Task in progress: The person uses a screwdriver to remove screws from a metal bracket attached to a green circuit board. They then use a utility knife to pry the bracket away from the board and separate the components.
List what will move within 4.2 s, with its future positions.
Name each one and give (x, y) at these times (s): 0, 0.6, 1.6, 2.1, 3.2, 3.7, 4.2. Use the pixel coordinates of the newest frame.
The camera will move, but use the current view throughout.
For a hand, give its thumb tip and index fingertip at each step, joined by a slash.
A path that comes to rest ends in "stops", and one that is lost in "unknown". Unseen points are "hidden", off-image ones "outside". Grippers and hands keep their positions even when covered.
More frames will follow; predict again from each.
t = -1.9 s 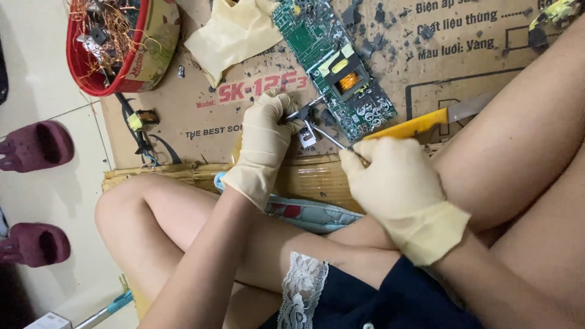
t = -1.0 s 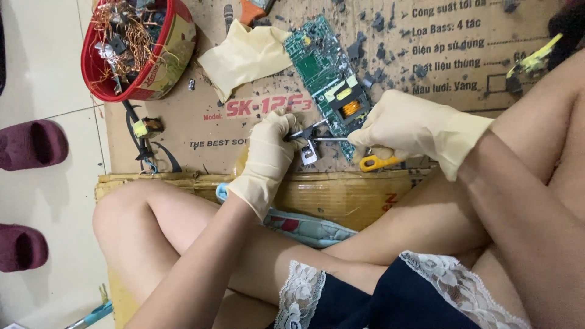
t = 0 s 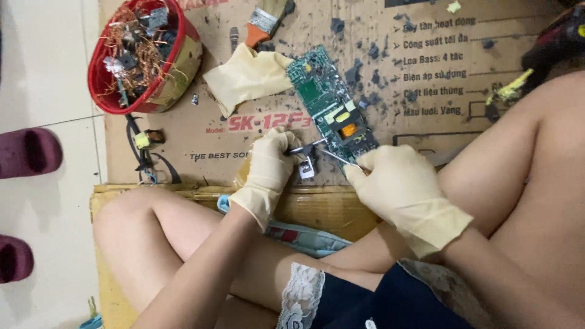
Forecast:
screwdriver with amber handle: (352, 165) (346, 165) (379, 180) (378, 186) (331, 164) (290, 154) (308, 163)
small metal bracket: (306, 151) (306, 148) (314, 151) (319, 155) (303, 156) (303, 154) (311, 149)
left hand: (304, 159)/(298, 151) (307, 157)/(301, 150) (302, 147)/(303, 138) (298, 170)/(301, 142) (297, 162)/(292, 163) (289, 165)/(292, 165) (288, 155)/(289, 155)
right hand: (351, 171)/(357, 181) (348, 173)/(354, 167) (381, 197)/(385, 185) (382, 200)/(384, 197) (335, 177)/(333, 158) (291, 162)/(310, 167) (311, 169)/(326, 163)

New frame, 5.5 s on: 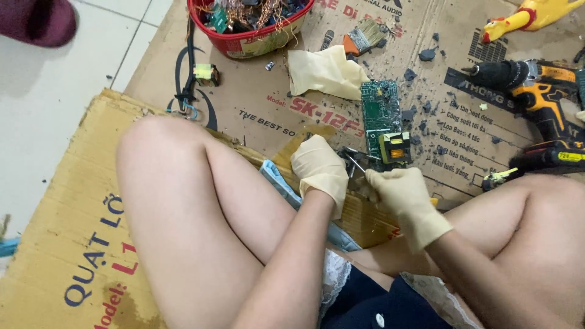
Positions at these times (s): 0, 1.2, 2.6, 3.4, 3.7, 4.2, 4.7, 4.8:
screwdriver with amber handle: (365, 172) (361, 181) (372, 176) (388, 177) (408, 203) (415, 218) (387, 193) (376, 196)
small metal bracket: (352, 159) (353, 158) (358, 162) (359, 156) (360, 165) (372, 174) (333, 160) (331, 160)
left hand: (332, 151)/(321, 149) (334, 155)/(315, 149) (339, 152)/(310, 146) (361, 171)/(323, 160) (345, 166)/(343, 171) (360, 171)/(361, 174) (322, 184)/(315, 166) (321, 177)/(321, 159)
right hand: (363, 171)/(367, 188) (358, 185)/(362, 191) (372, 179)/(378, 179) (392, 186)/(398, 181) (411, 214)/(409, 213) (417, 229)/(411, 229) (390, 202)/(382, 209) (380, 202)/(373, 205)

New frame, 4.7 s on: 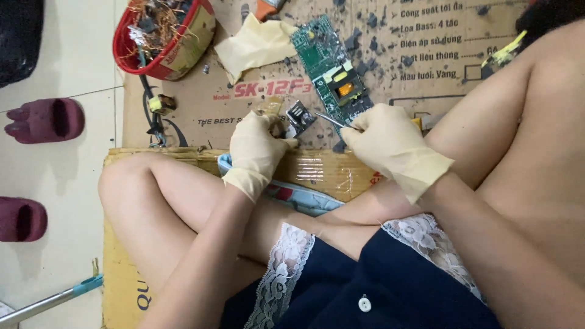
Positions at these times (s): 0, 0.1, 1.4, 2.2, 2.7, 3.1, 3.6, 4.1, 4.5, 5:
screwdriver with amber handle: (344, 127) (340, 134) (329, 138) (330, 137) (330, 136) (325, 133) (330, 135) (317, 137) (330, 134) (319, 140)
left hand: (297, 145)/(284, 131) (297, 138)/(290, 122) (296, 143)/(293, 133) (286, 131)/(289, 117) (283, 124)/(287, 114) (288, 123)/(292, 111) (287, 126)/(289, 116) (291, 140)/(289, 126) (286, 132)/(288, 120) (295, 138)/(293, 123)
right hand: (349, 135)/(349, 146) (344, 139)/(345, 144) (329, 141)/(331, 145) (336, 127)/(331, 151) (333, 137)/(333, 157) (330, 137)/(331, 155) (335, 139)/(336, 152) (317, 144)/(322, 152) (332, 131)/(329, 151) (321, 141)/(320, 161)

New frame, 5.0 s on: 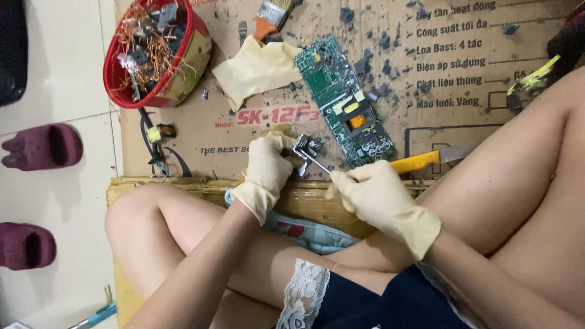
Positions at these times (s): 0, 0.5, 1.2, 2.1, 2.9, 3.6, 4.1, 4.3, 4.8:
screwdriver with amber handle: (331, 174) (333, 173) (327, 164) (338, 164) (348, 168) (351, 163) (358, 165) (353, 176) (351, 167)
left hand: (305, 162)/(302, 148) (295, 153)/(297, 137) (302, 166)/(300, 152) (300, 154)/(302, 138) (306, 166)/(304, 152) (305, 165)/(306, 155) (309, 167)/(309, 154) stops
right hand: (333, 174)/(333, 196) (333, 171)/(334, 195) (329, 171)/(347, 180) (342, 168)/(335, 186) (347, 173)/(360, 177) (353, 171)/(358, 176) (353, 172)/(358, 179) (350, 184)/(358, 187) (352, 174)/(354, 184)

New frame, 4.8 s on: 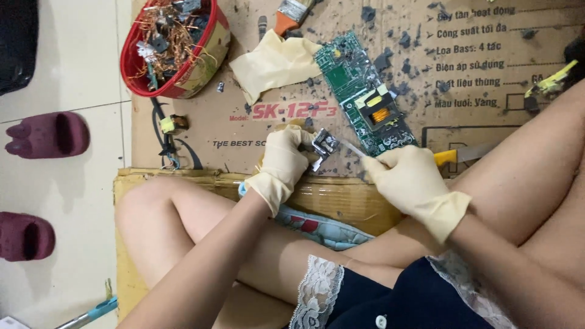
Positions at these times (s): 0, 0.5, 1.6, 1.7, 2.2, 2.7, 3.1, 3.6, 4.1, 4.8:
screwdriver with amber handle: (364, 156) (352, 163) (353, 151) (351, 148) (332, 145) (351, 144) (346, 139) (343, 139) (327, 144) (332, 147)
left hand: (318, 160)/(318, 145) (318, 163)/(319, 151) (327, 168)/(320, 125) (332, 164)/(324, 127) (318, 137)/(320, 139) (316, 133)/(322, 137) (317, 138)/(322, 139) (314, 137)/(320, 140) (306, 131)/(309, 138) (311, 131)/(311, 142)
right hand: (366, 163)/(367, 174) (356, 169)/(361, 185) (366, 153)/(365, 160) (368, 148)/(366, 159) (348, 139)/(356, 157) (362, 147)/(373, 172) (364, 137)/(364, 155) (362, 136)/(363, 157) (343, 140)/(358, 156) (344, 147)/(358, 162)

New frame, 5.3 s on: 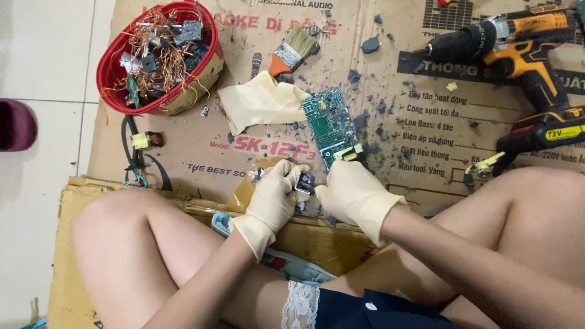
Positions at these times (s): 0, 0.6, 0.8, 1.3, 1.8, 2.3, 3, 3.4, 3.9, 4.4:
screwdriver with amber handle: (315, 188) (341, 206) (360, 194) (347, 188) (350, 187) (363, 228) (396, 299) (436, 241) stops
small metal bracket: (304, 184) (318, 182) (316, 180) (315, 180) (317, 180) (320, 181) (323, 229) (326, 196) (311, 199) (287, 203)
yellow-handled utility knife: (387, 212) (387, 212) (387, 212) (387, 212) (387, 212) (387, 212) (387, 212) (409, 273) (464, 247) (394, 305)
left hand: (298, 169)/(301, 175) (320, 197)/(322, 172) (314, 167)/(318, 169) (323, 183)/(322, 167) (324, 189)/(323, 170) (323, 197)/(325, 174) (346, 249)/(318, 226) (336, 211)/(308, 196) (335, 208)/(326, 204) (316, 217)/(304, 206)
right hand: (320, 191)/(334, 201) (346, 194)/(326, 221) (352, 194)/(351, 212) (343, 193)/(349, 207) (345, 191)/(351, 203) (355, 211)/(361, 221) (393, 258)/(384, 251) (419, 220)/(436, 215) (457, 204)/(466, 197) (407, 242)/(376, 234)

